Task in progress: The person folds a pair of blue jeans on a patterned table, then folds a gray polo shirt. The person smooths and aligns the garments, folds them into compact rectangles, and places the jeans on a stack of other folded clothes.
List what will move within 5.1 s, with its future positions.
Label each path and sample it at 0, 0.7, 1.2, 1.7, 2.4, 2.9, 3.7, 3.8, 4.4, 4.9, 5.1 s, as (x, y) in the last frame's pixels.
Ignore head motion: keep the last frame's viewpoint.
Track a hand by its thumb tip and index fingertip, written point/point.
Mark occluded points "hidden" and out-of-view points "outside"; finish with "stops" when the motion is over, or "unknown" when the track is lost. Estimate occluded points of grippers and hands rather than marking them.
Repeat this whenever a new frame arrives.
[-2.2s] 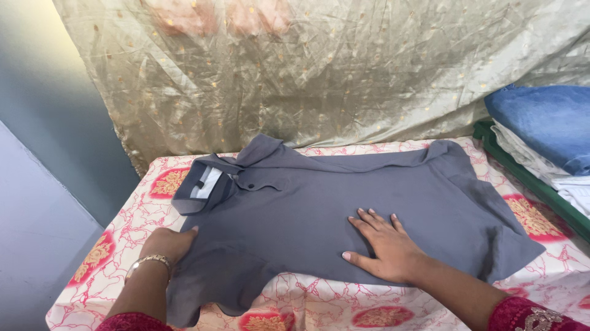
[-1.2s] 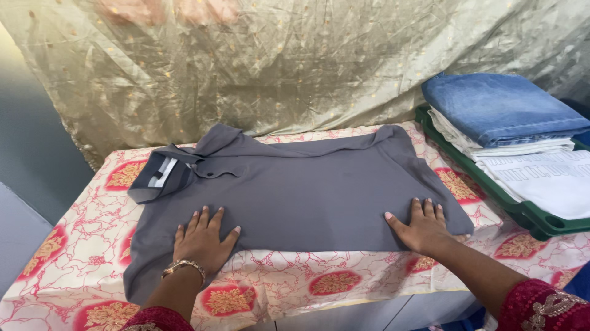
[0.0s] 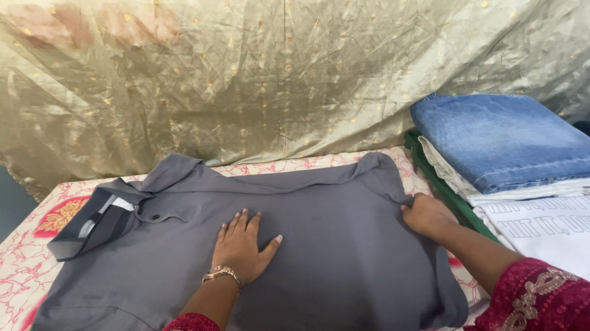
gray polo shirt: (277, 253) (277, 250) (286, 247) (283, 249) (262, 247) (258, 234) (252, 243) (251, 244) (259, 245) stops
left hand: (278, 239)/(257, 211) (274, 223)/(255, 206) (275, 224)/(255, 200) (274, 223)/(253, 202) (179, 188)/(166, 176) (152, 163)/(145, 168) (130, 196)/(137, 190) (126, 198)/(136, 195) (256, 212)/(248, 187) (257, 211)/(246, 189) (241, 198)/(230, 189)
right hand: (403, 209)/(418, 208) (389, 193)/(395, 195) (391, 188)/(388, 165) (375, 179)/(364, 161) (360, 192)/(362, 180) (381, 164)/(385, 160) (396, 206)/(415, 194) (400, 205)/(417, 196) (395, 194)/(391, 177) (404, 178)/(407, 167) (364, 181)/(364, 172)

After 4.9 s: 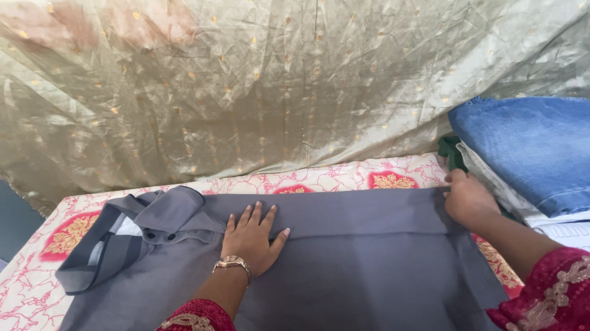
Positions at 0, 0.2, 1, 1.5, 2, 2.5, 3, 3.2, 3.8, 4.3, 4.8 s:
left hand: (285, 231)/(272, 205) (268, 216)/(253, 205) (168, 219)/(167, 215) (161, 222)/(175, 207) (142, 230)/(150, 210) (169, 216)/(172, 201) (163, 199)/(161, 194) (163, 210)/(162, 194) (152, 200)/(160, 197) (150, 208)/(165, 207) (152, 202)/(151, 204)
right hand: (447, 191)/(449, 177) (405, 195)/(404, 184) (276, 229)/(278, 222) (189, 257)/(186, 228) (225, 197)/(210, 201) (239, 225)/(245, 196) (247, 191)/(256, 208) (229, 220)/(251, 198) (222, 213)/(228, 213) (222, 214)/(239, 223) (239, 202)/(244, 206)

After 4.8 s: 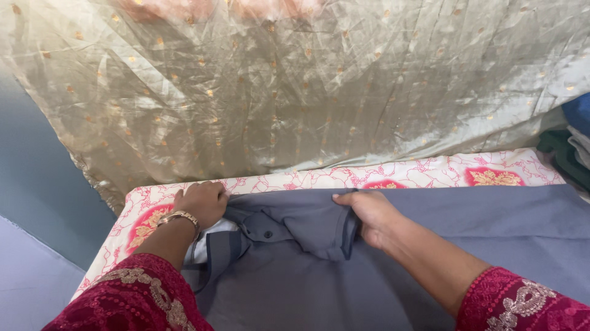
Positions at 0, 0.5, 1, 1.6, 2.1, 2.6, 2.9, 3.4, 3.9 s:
gray polo shirt: (361, 265) (364, 265) (363, 265) (366, 264) (385, 266) (385, 266) (385, 266) (387, 263) (385, 259)
left hand: (228, 194)/(223, 196) (278, 227)/(283, 211) (279, 210)/(269, 201) (284, 221)/(266, 187) (338, 275)/(308, 230) (318, 298)/(280, 256) (312, 305)/(278, 272) (271, 315)/(213, 300) (225, 322)/outside
right hand: (334, 195)/(331, 199) (341, 204)/(360, 180) (337, 198)/(351, 178) (344, 260)/(333, 229) (402, 272)/(418, 229) (526, 271)/(543, 235) (552, 287)/(559, 250) outside outside

